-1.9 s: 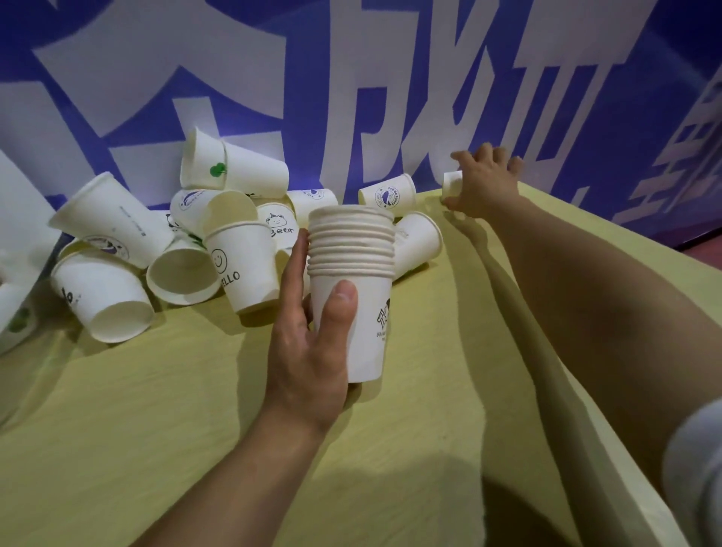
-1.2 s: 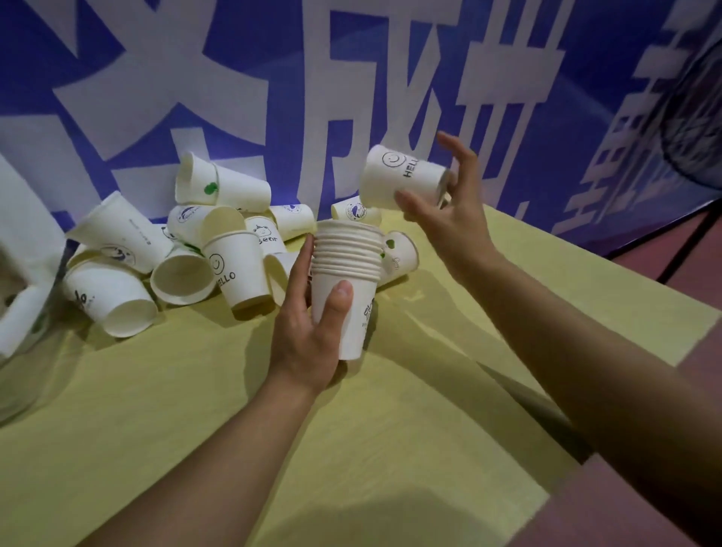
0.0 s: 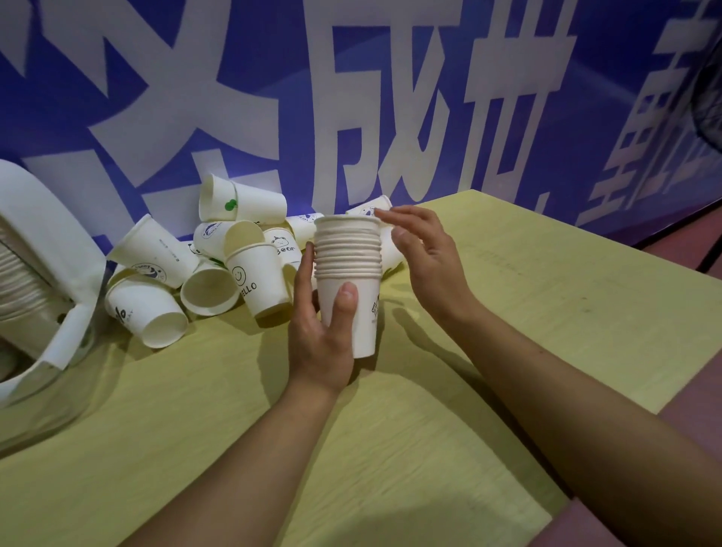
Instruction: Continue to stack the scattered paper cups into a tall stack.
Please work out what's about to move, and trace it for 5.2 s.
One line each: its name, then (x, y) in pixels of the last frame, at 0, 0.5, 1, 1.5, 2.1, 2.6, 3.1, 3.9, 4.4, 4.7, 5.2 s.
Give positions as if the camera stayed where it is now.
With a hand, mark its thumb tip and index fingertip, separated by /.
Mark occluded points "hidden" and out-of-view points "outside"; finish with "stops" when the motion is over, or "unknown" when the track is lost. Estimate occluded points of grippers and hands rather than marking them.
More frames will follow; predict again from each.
tall stack of white paper cups: (349, 286) (322, 280) (329, 281) (380, 300) (350, 287) (325, 279) (328, 279) (280, 440) outside outside outside
paper cup with green logo: (390, 250) (382, 272) (390, 245) (400, 184) hidden hidden hidden hidden hidden hidden hidden
paper cup with blue round logo: (372, 210) (372, 210) (372, 210) (372, 210) (372, 210) (364, 217) (384, 193) (201, 244) outside hidden hidden
left hand: (350, 283)/(311, 241) (318, 279)/(283, 248) (331, 276)/(293, 244) (380, 302)/(349, 245) (351, 287)/(315, 243) (322, 277)/(287, 248) (327, 279)/(294, 245) (274, 455)/(216, 332) outside outside outside
right hand: (395, 228)/(379, 209) (386, 260)/(388, 212) (378, 255)/(399, 190) (411, 212)/(437, 191) (386, 229)/(371, 207) (360, 231)/(354, 197) (384, 212)/(387, 173) (262, 241)/(293, 244) outside outside (13, 438)/(10, 396)

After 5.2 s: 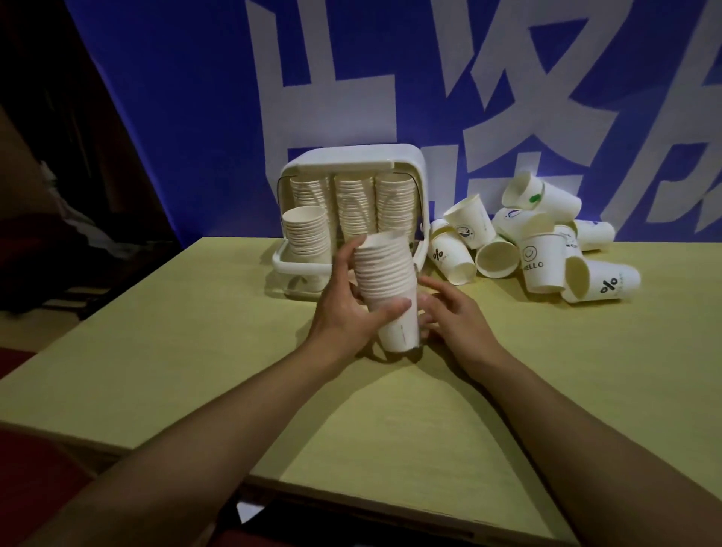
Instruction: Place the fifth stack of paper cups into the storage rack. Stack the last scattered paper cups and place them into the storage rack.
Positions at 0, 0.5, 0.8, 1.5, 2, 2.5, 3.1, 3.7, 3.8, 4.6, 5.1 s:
tall stack of white paper cups: (388, 291) (357, 221) (358, 247) (352, 246) stops
paper cup with percent sign: (601, 281) (601, 281) (601, 281) (601, 281) (601, 281) (584, 293) (495, 288) (498, 294) (503, 303) (486, 296) (483, 298)
HELLO smiley paper cup: (543, 263) (543, 263) (543, 263) (543, 263) (543, 263) (543, 263) (543, 263) (549, 252) (561, 241) (487, 265) hidden
left hand: (407, 302)/(367, 235) (376, 236)/(337, 189) (373, 251)/(344, 216) (461, 237)/(437, 216) (511, 311)/(514, 302) (509, 306)/(509, 291) (508, 286)/(477, 247) (496, 282)/(482, 254) (498, 288)/(488, 263) (485, 280)/(465, 240) (482, 279)/(476, 253)
right hand: (418, 294)/(415, 274) (424, 301)/(417, 291) (422, 303)/(413, 294) (475, 266)/(469, 256) (581, 296)/(588, 245) (568, 303)/(580, 262) (535, 267)/(530, 269) (547, 268)/(606, 230) (550, 260)/(619, 214) (519, 275)/(508, 260) (585, 238)/(593, 228)

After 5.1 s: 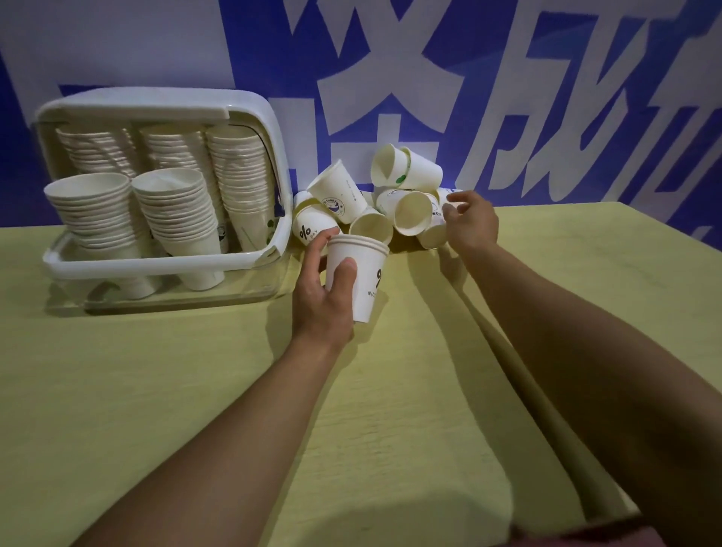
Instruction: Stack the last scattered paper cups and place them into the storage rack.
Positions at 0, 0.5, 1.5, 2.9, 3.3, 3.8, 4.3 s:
paper cup with percent sign: (357, 281) (359, 285) (382, 287) (370, 279) (366, 275) (365, 276) (370, 287)
paper cup with bear drawing: (433, 226) (455, 215) hidden hidden hidden hidden hidden
paper cup with blue round logo: (448, 200) (448, 200) (448, 200) (448, 200) (446, 208) (469, 225) (486, 260)
paper cup with green clover: (405, 169) (405, 169) (478, 237) hidden hidden hidden hidden
left hand: (353, 257)/(343, 225) (359, 262)/(350, 226) (370, 268)/(363, 227) (352, 262)/(343, 217) (343, 263)/(337, 219) (348, 261)/(341, 219) (355, 262)/(351, 218)
right hand: (447, 203)/(452, 193) (449, 220)/(481, 191) (452, 235)/(483, 200) (471, 223)/(472, 197) (447, 223)/(444, 181) (469, 253)/(462, 210) (503, 280)/(480, 236)

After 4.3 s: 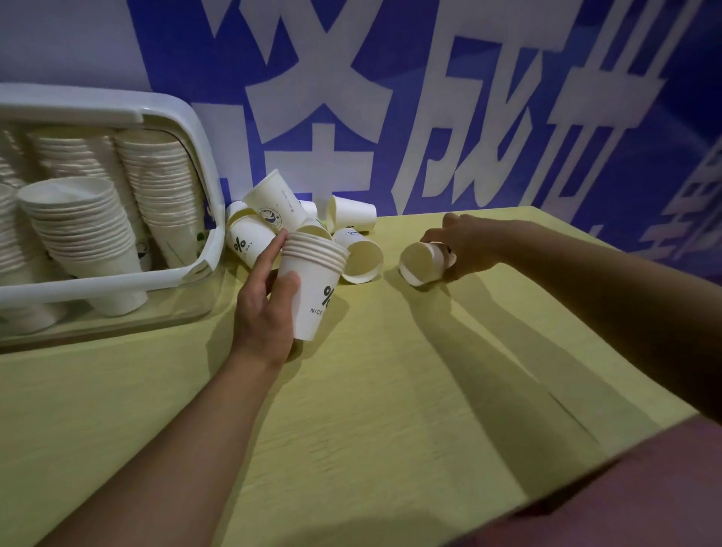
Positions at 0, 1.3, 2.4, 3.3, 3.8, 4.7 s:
paper cup with percent sign: (309, 295) (298, 291) (330, 301) (297, 291) (323, 300) (281, 297)
paper cup with cartoon figure: (352, 214) (352, 214) (352, 214) (361, 236) (382, 213) hidden
left hand: (295, 272)/(288, 226) (299, 265)/(266, 216) (339, 287)/(322, 229) (296, 261)/(269, 219) (326, 277)/(307, 222) (256, 240)/(236, 224)
right hand: (441, 281)/(418, 241) (333, 275)/(344, 249) (352, 243)/(323, 222) (362, 257)/(356, 211) (375, 212)/(411, 165) (302, 213)/(300, 180)

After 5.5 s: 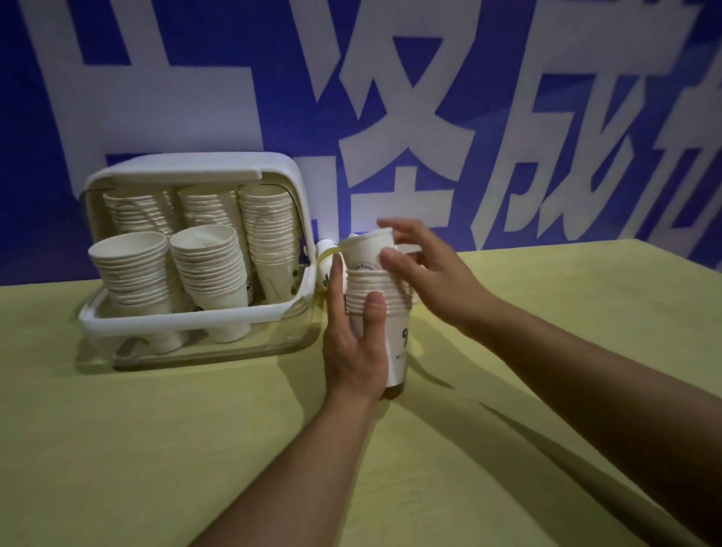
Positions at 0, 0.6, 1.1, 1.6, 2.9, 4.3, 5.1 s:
paper cup with percent sign: (382, 341) (392, 346) (336, 346) (328, 345) (337, 346) (333, 352) (322, 345)
white paper cup: (403, 282) (403, 282) (403, 282) (392, 274) (335, 260) hidden hidden
paper cup with percent sign: (329, 268) (329, 268) (329, 268) (329, 268) hidden (357, 236) hidden
left hand: (376, 292)/(343, 254) (389, 294)/(363, 253) (326, 296)/(302, 256) (316, 293)/(291, 257) (337, 297)/(299, 249) (318, 305)/(296, 264) (305, 301)/(274, 257)
right hand: (382, 248)/(380, 218) (423, 304)/(428, 263) (389, 306)/(401, 260) (380, 282)/(393, 265) (352, 208)/(329, 216) (356, 244)/(385, 194) (374, 242)/(361, 239)

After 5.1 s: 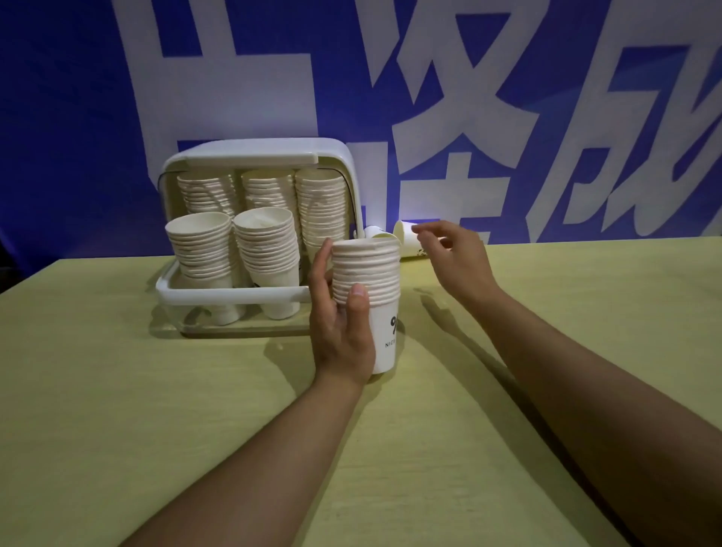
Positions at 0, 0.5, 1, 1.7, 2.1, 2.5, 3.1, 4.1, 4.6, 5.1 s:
paper cup with percent sign: (373, 327) (368, 329) (371, 330) (374, 332) (358, 323) (360, 322) (410, 337) (320, 254) (318, 281) (315, 283)
paper cup with panda print: (412, 238) (410, 246) (426, 263) (351, 252) hidden hidden hidden hidden hidden hidden
plain white paper cup: (379, 233) (379, 233) (379, 233) (379, 233) (379, 233) (387, 240) (458, 183) hidden hidden hidden
left hand: (360, 283)/(330, 240) (352, 286)/(322, 246) (357, 284)/(326, 244) (360, 279)/(329, 240) (337, 283)/(299, 248) (339, 284)/(302, 247) (412, 296)/(385, 245) (222, 259)/(175, 217) (277, 265)/(207, 213) (272, 266)/(209, 223)
right hand: (426, 231)/(413, 227) (411, 250)/(413, 216) (424, 272)/(416, 227) (412, 216)/(382, 228) (383, 250)/(384, 225) (377, 248)/(392, 228) (401, 227)/(394, 199) (313, 213)/(359, 150) (311, 262)/(333, 199) (307, 253)/(336, 203)

